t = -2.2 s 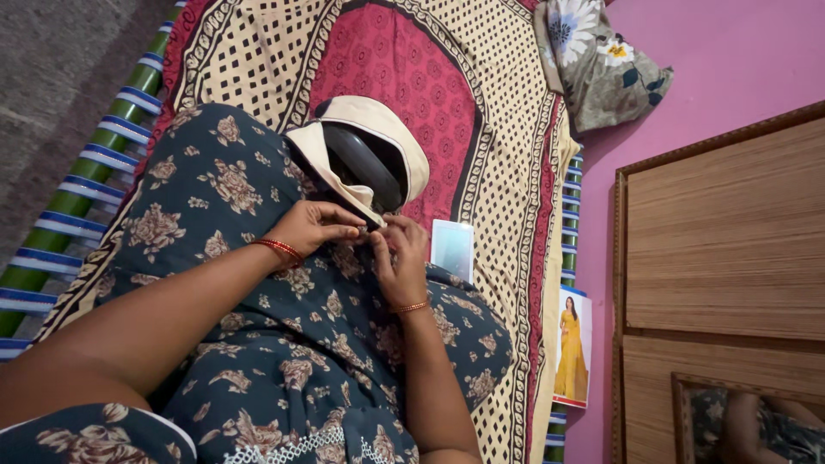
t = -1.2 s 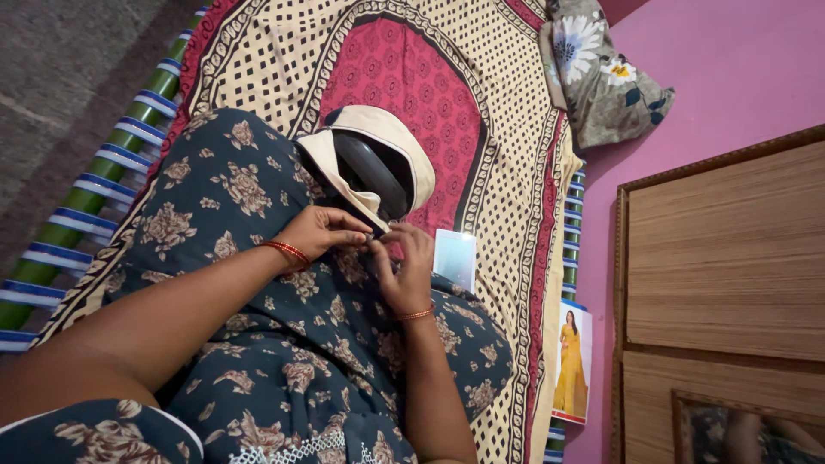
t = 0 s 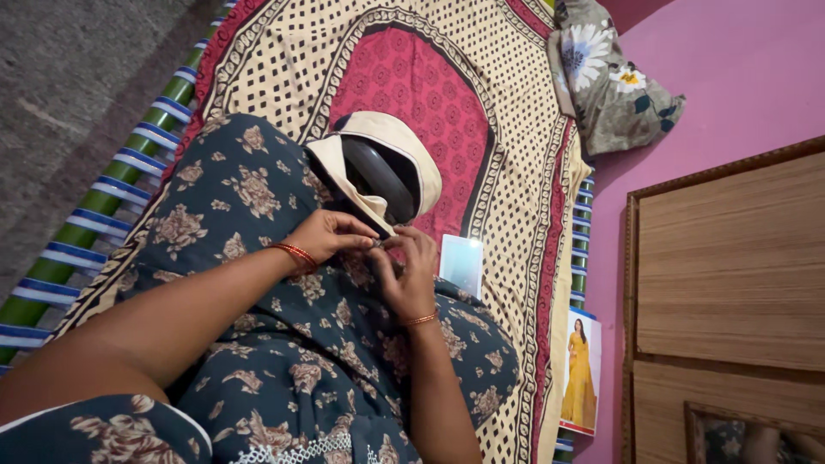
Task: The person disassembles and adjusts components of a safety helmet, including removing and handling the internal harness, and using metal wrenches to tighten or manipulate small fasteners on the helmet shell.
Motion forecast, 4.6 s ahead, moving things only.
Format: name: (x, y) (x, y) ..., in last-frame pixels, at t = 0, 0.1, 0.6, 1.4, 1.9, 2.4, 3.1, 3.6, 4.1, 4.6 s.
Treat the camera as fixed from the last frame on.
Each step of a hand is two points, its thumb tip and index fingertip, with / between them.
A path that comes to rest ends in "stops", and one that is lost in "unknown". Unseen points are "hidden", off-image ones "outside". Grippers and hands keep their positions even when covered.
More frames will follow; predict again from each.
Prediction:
small metal piece with a brown handle tab: (379, 245) (379, 244) (383, 252) (377, 245) (384, 244) (387, 249) (383, 244) (361, 273) (413, 355) (461, 227)
left hand: (367, 242)/(375, 237) (365, 243)/(374, 237) (365, 243)/(373, 239) (365, 239)/(373, 236) (368, 240)/(377, 236) (371, 237)/(380, 234) (369, 240)/(379, 237) (347, 268)/(359, 262) (399, 341)/(421, 345) (415, 218)/(424, 203)
right hand: (380, 252)/(387, 245) (379, 252)/(387, 246) (380, 256)/(390, 248) (373, 254)/(381, 246) (382, 250)/(389, 243) (383, 249)/(390, 242) (387, 249)/(380, 250) (371, 275)/(352, 271) (444, 356)/(411, 360) (466, 237)/(452, 237)

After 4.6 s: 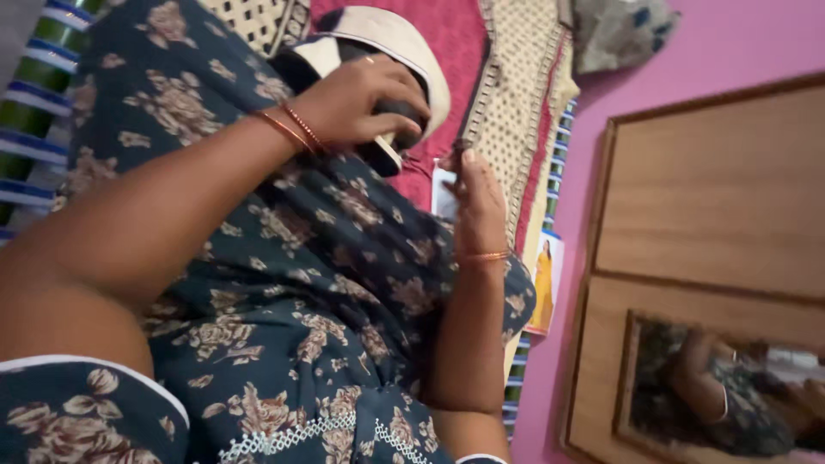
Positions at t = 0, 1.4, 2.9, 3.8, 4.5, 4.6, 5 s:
small metal piece with a brown handle tab: (460, 148) hidden (398, 142) (440, 140) (419, 145) (423, 150) (416, 142)
left hand: (411, 137)/(421, 119) (417, 214)/(421, 198) (383, 128)/(385, 155) (414, 139)/(418, 147) (406, 142)/(409, 144) stops
right hand: (466, 160)/(450, 159) (390, 161)/(393, 134) (409, 137)/(406, 133) (430, 152)/(441, 129) (419, 152)/(425, 144) (418, 153)/(424, 142) (422, 146)/(424, 142)

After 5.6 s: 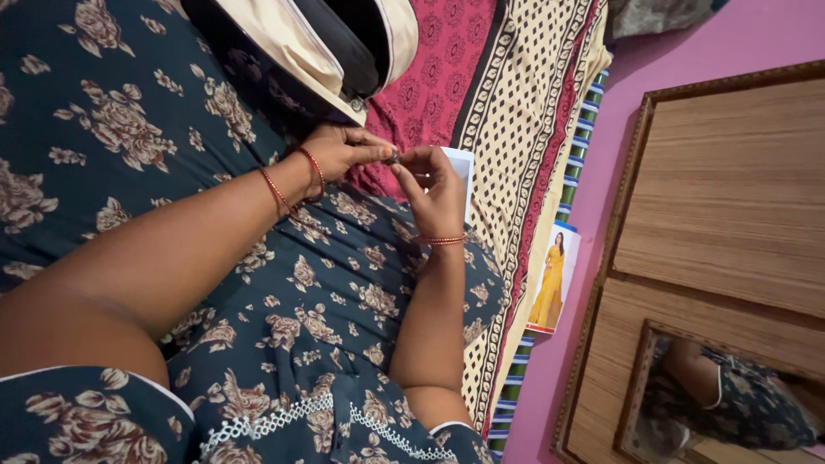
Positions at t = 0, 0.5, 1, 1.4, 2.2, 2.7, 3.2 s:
small metal piece with a brown handle tab: (396, 159) (398, 156) (408, 176) (409, 175) (399, 161) stops
right hand: (398, 166)/(405, 159) (395, 166)/(401, 162) (349, 237)/(346, 239) (286, 433)/(259, 437) (400, 168)/(408, 167) (395, 167)/(405, 161) (395, 177)/(399, 170)

